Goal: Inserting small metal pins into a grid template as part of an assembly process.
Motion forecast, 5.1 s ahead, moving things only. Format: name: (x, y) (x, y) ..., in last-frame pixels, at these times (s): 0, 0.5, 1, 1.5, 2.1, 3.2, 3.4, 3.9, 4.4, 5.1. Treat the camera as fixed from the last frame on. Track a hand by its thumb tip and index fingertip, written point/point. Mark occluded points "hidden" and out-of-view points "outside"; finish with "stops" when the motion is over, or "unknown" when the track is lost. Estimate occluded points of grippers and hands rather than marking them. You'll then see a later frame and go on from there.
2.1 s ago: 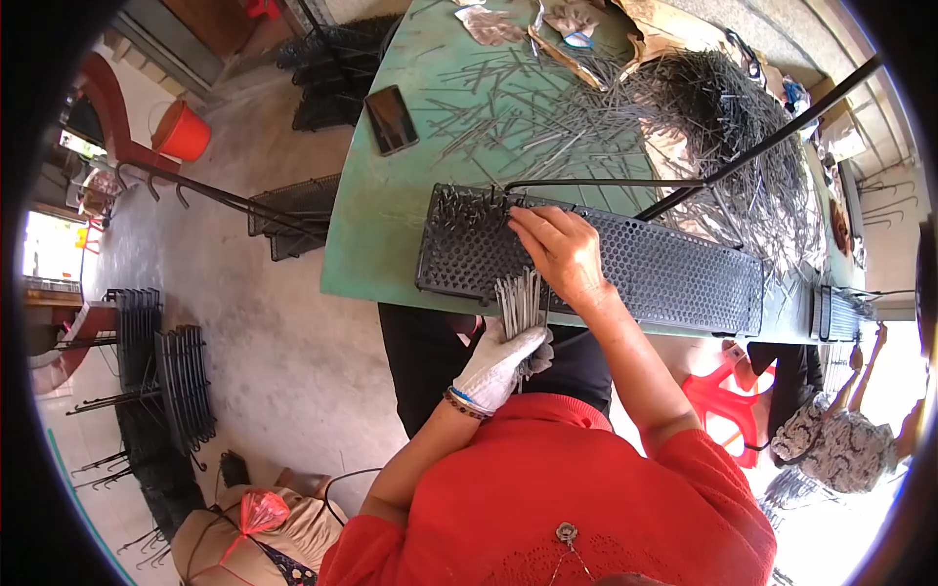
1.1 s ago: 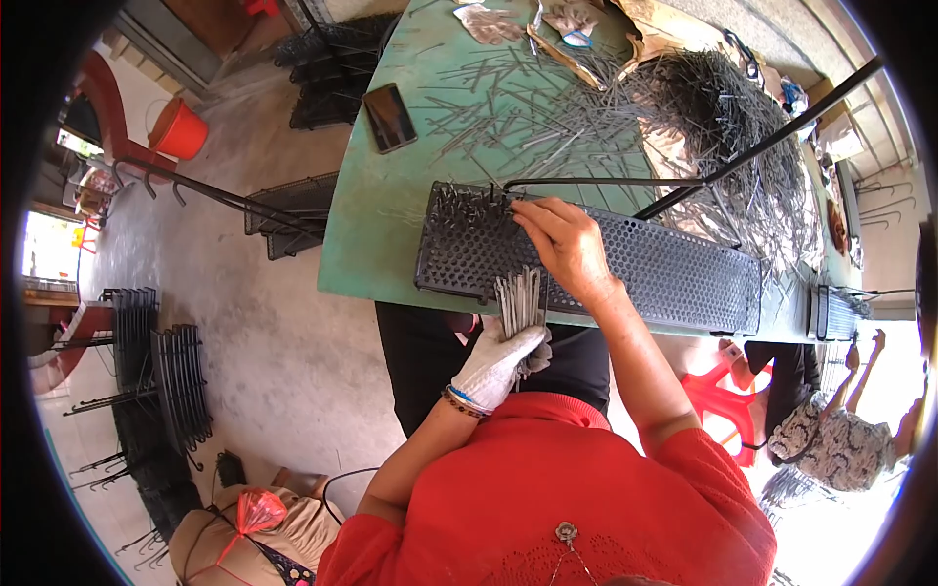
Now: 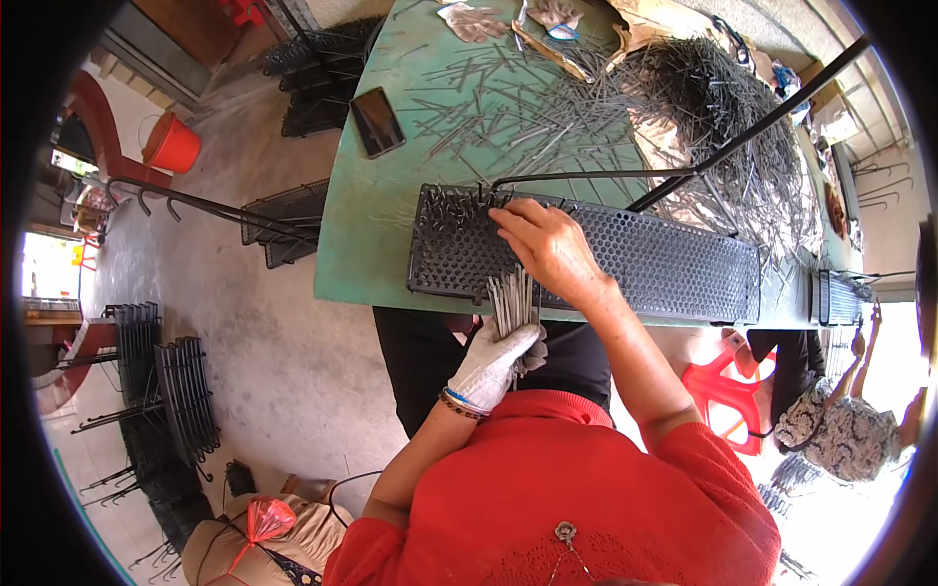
metal pin: hidden (538, 277) (522, 196) (515, 197) (517, 213) (507, 223) hidden hidden hidden hidden
metal pin: hidden hidden hidden hidden hidden hidden hidden (552, 278) (546, 197) (519, 211)
right hand: (508, 232)/(500, 214) (541, 251)/(538, 239) (532, 197)/(532, 182) (527, 200)/(525, 187) (530, 222)/(526, 210) (533, 233)/(517, 221) (546, 218)/(531, 201) (559, 238)/(556, 238) (553, 189)/(555, 178) (534, 217)/(535, 202)

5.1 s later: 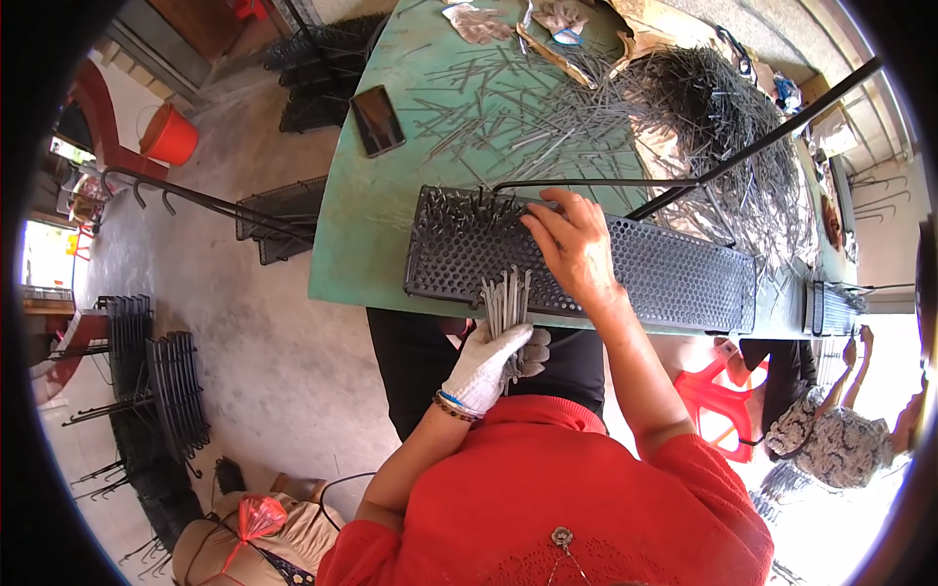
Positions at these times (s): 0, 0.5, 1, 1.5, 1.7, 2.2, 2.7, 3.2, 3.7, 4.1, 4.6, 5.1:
metal pin: hidden (537, 290) (563, 218) (543, 214) (546, 210) (540, 219) hidden hidden hidden hidden hidden hidden
metal pin: hidden hidden hidden hidden hidden hidden (532, 271) (532, 203) (527, 204) (511, 219) hidden hidden
metal pin: hidden hidden hidden hidden hidden hidden hidden hidden hidden hidden (521, 287) (559, 224)
right hand: (535, 222)/(537, 207) (540, 264)/(540, 263) (578, 203)/(576, 201) (559, 205)/(565, 193) (552, 211)/(559, 194) (548, 221)/(552, 209) (533, 263)/(534, 243) (541, 206)/(544, 185) (534, 207)/(537, 191) (525, 225)/(521, 213) (525, 267)/(526, 262) (574, 205)/(572, 205)

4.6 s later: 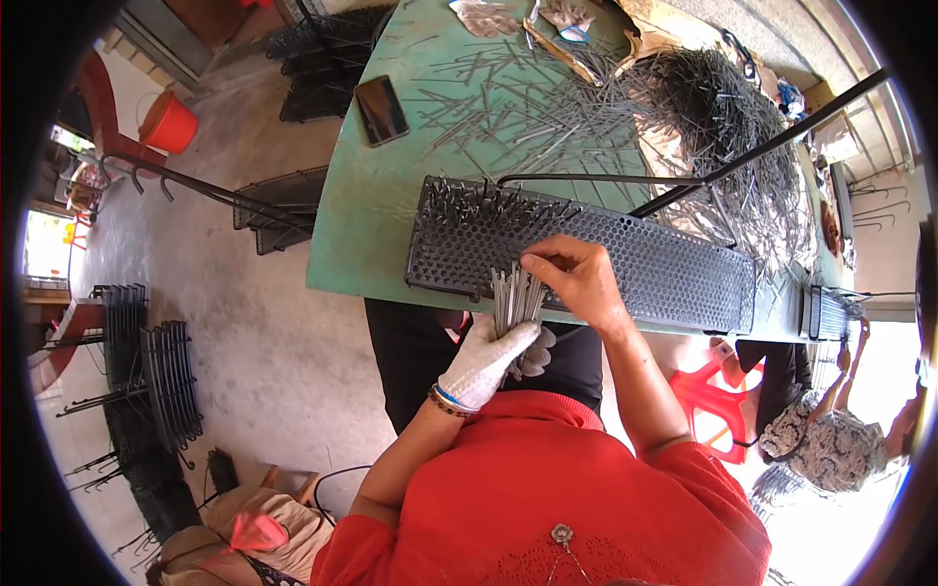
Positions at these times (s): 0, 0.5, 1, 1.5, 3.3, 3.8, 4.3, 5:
metal pin: (523, 281) (564, 219) (527, 217) hidden hidden hidden hidden hidden
metal pin: hidden hidden hidden hidden hidden hidden (503, 267) (520, 282)
left hand: (532, 327)/(539, 328) (527, 322)/(535, 327) (528, 324)/(533, 326) (540, 335)/(545, 330) (521, 329)/(530, 326) (523, 331)/(530, 325) (527, 333)/(532, 328) (513, 316)/(526, 322)
right hand: (528, 261)/(529, 256) (580, 200)/(577, 201) (537, 220)/(539, 208) (521, 269)/(524, 263) (478, 201)/(488, 198) (491, 282)/(494, 270) (505, 232)/(504, 238) (519, 254)/(519, 250)

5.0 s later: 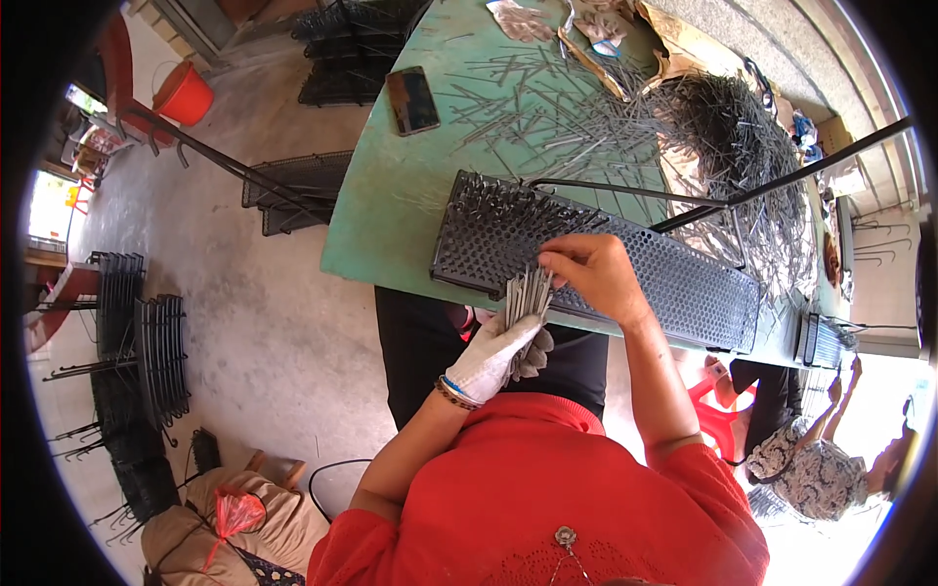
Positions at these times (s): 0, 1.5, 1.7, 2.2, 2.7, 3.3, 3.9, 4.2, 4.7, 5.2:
bundle of metal pins: (525, 305) (530, 310) (531, 309) (529, 311) (527, 312) (495, 300) (483, 295) (471, 288) (380, 254) (401, 245)
metal pin: hidden hidden (542, 266) (553, 201) (545, 204) (525, 210) hidden hidden hidden hidden
metal pin: hidden hidden hidden hidden hidden hidden hidden (495, 297) (487, 207) (462, 208)
left hand: (533, 317)/(544, 324) (547, 331)/(549, 327) (548, 332)/(549, 329) (543, 330)/(549, 335) (541, 332)/(547, 329) (510, 321)/(523, 322) (497, 313)/(509, 314) (486, 305)/(498, 300) (406, 259)/(404, 251) (409, 242)/(397, 228)
right hand: (546, 256)/(545, 253) (539, 266)/(543, 260) (551, 243)/(552, 238) (567, 189)/(571, 185) (559, 197)/(564, 191) (534, 218)/(537, 202) (538, 231)/(540, 217) (501, 278)/(502, 273) (512, 194)/(511, 188) (472, 207)/(475, 195)

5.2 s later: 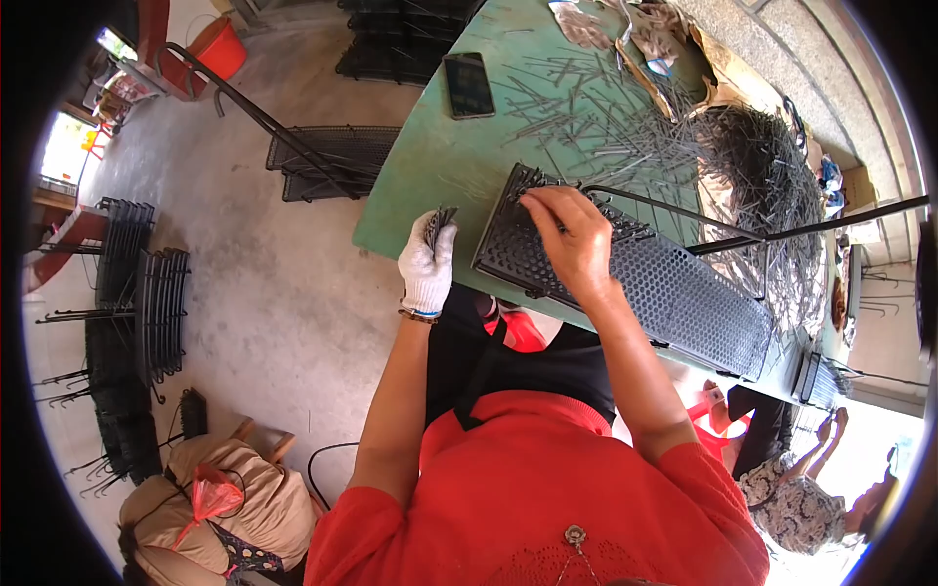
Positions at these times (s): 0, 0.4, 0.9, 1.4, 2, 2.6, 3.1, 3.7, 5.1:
bundle of metal pins: (438, 230) (409, 234) (471, 278) (503, 295) (506, 298) (498, 287) (497, 291) (500, 292) (504, 295)
metal pin: hidden hidden (494, 257) (548, 206) (531, 206) hidden hidden hidden hidden
metal pin: hidden hidden hidden hidden hidden (520, 281) (559, 232) (550, 205) (543, 211)
left hand: (447, 228)/(435, 212) (430, 243)/(434, 235) (492, 297)/(498, 296) (514, 309)/(520, 309) (520, 316)/(522, 310) (514, 305)/(523, 298) (514, 306)/(522, 303) (515, 309)/(522, 308) (520, 311)/(526, 311)
right hand: (528, 202)/(533, 191) (515, 207)/(518, 193) (509, 237)/(510, 225) (567, 194)/(572, 188) (538, 211)/(542, 198) (531, 260)/(534, 249) (583, 205)/(578, 201) (575, 195)/(573, 188) (567, 202)/(564, 195)

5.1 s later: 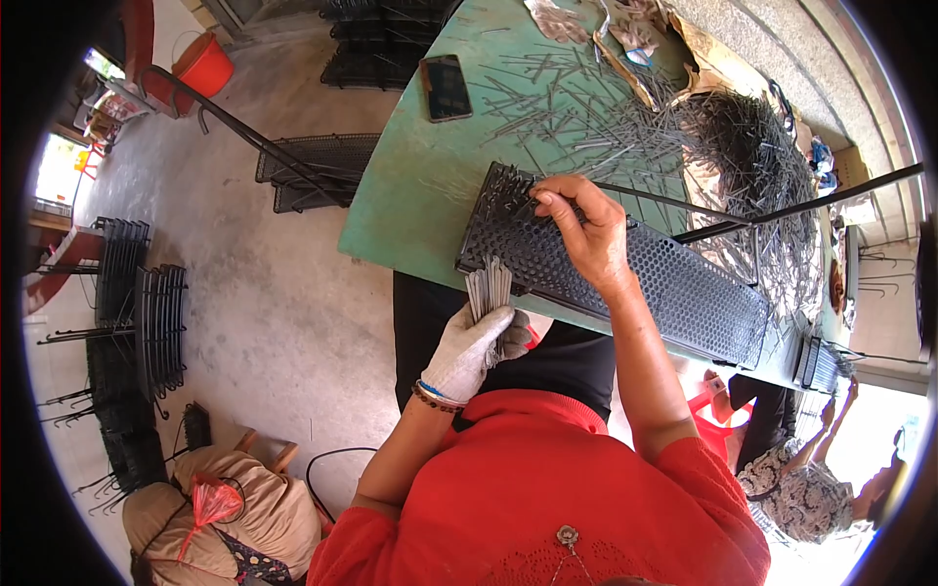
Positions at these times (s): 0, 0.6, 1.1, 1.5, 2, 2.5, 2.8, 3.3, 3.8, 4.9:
right hand: (545, 196)/(541, 189) (550, 191)/(546, 185) (546, 195)/(544, 187) (542, 196)/(540, 189) (560, 195)/(556, 190) (551, 207)/(554, 197) (535, 211)/(536, 198) (530, 220)/(531, 204) (541, 222)/(545, 208) (575, 202)/(579, 188)

